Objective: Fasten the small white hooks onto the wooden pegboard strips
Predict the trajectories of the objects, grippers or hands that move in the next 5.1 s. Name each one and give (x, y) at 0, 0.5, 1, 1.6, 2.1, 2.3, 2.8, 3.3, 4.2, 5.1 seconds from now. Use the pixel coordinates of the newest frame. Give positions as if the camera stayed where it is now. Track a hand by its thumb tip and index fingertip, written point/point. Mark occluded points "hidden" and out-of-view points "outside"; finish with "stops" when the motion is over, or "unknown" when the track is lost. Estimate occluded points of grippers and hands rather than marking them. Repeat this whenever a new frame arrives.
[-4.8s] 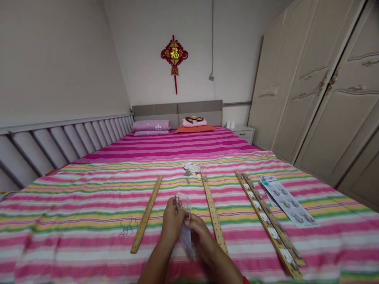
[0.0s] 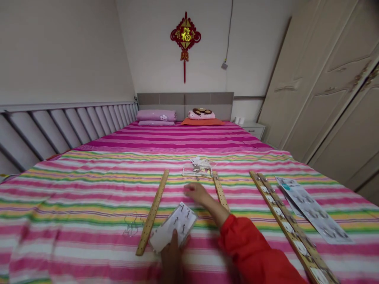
white backing card with hooks: hidden (175, 223) (177, 213) (180, 218) (182, 222) stops
clear square adhesive hook: hidden hidden (195, 219) (216, 240) (235, 262) (236, 263) outside outside outside outside
right hand: (186, 183)/(186, 181) (194, 228)/(187, 220) (197, 222)/(193, 218) (223, 242)/(219, 236) (247, 276)/(240, 263) outside/(243, 282) (254, 283)/outside (253, 277)/outside (250, 269)/outside (247, 273)/outside

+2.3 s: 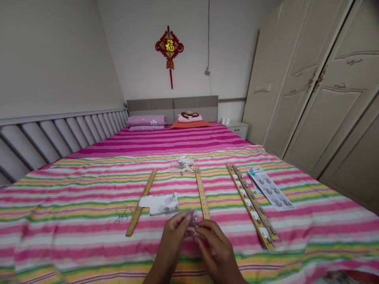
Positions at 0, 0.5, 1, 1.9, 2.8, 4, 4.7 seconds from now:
clear square adhesive hook: (194, 222) (199, 236) (198, 236) (200, 235) (197, 238) (201, 244) (202, 244)
left hand: (191, 215)/(193, 210) (201, 222)/(200, 225) (198, 218)/(201, 225) (199, 219)/(203, 224) (199, 220)/(198, 227) (195, 227)/(192, 232) (195, 228)/(194, 232)
right hand: (201, 237)/(195, 230) (201, 229)/(203, 235) (201, 226)/(204, 235) (201, 223)/(205, 234) (199, 225)/(202, 236) (200, 230)/(205, 239) (200, 230)/(205, 238)

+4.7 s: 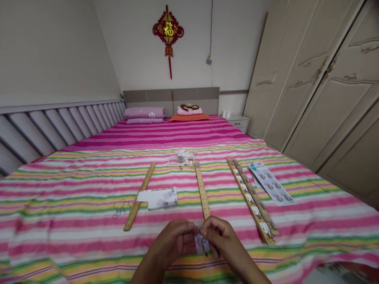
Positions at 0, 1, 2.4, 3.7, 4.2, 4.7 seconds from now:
clear square adhesive hook: (202, 241) (203, 237) (202, 235) (202, 232) (197, 229) (202, 230)
left hand: (195, 225)/(194, 230) (197, 220)/(198, 226) (196, 223)/(196, 230) (199, 226)/(195, 233) (201, 221)/(199, 230) (198, 217)/(195, 227)
right hand: (200, 227)/(205, 236) (201, 223)/(206, 233) (201, 223)/(203, 232) (205, 225)/(204, 227) (205, 227)/(203, 220) (205, 225)/(202, 222)

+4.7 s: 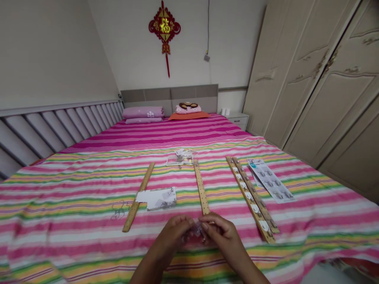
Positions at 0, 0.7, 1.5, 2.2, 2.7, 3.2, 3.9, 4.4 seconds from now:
clear square adhesive hook: (200, 230) (199, 231) (206, 199) (208, 175) (206, 172) (203, 174) (200, 174) (200, 175)
transparent adhesive backing film: hidden (191, 228) (181, 178) (183, 159) (179, 156) hidden hidden hidden
left hand: (196, 217)/(193, 228) (196, 217)/(191, 226) (184, 173)/(182, 178) (184, 163)/(185, 163) (184, 158)/(183, 160) (187, 160)/(187, 162) (197, 172)/(194, 174) (197, 172)/(195, 174)
right hand: (203, 225)/(200, 222) (209, 228)/(198, 225) (215, 201)/(210, 199) (213, 170)/(213, 173) (210, 167)/(211, 170) (205, 168)/(207, 171) (199, 168)/(198, 170) (200, 169)/(199, 170)

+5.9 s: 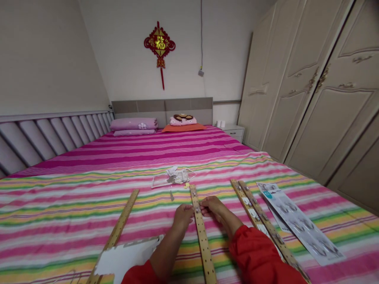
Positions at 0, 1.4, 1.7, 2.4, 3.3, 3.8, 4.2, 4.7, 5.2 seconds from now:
clear square adhesive hook: hidden hidden hidden (142, 253) outside outside outside outside outside
left hand: (197, 207)/(193, 207) (195, 203)/(193, 204) (195, 201)/(193, 203) (148, 244)/(147, 242) outside outside outside outside outside

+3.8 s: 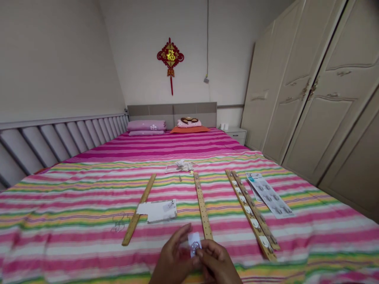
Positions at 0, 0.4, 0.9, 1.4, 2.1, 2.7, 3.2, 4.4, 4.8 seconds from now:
clear square adhesive hook: (195, 245) (196, 258) stops
left hand: (194, 255)/(191, 227) (196, 243)/(196, 244) (195, 239)/(199, 242) (198, 241)/(202, 242) (198, 241)/(201, 240) (198, 241)/(200, 241) (198, 241)/(201, 240) (201, 241)/(203, 240) (198, 240)/(200, 243)
right hand: (197, 249)/(195, 250) (198, 253)/(195, 252) (201, 247)/(201, 256) (202, 247)/(202, 259) (201, 246)/(202, 259) (199, 248)/(200, 260) (200, 247)/(201, 260) (201, 245)/(203, 259) (200, 247)/(201, 256)

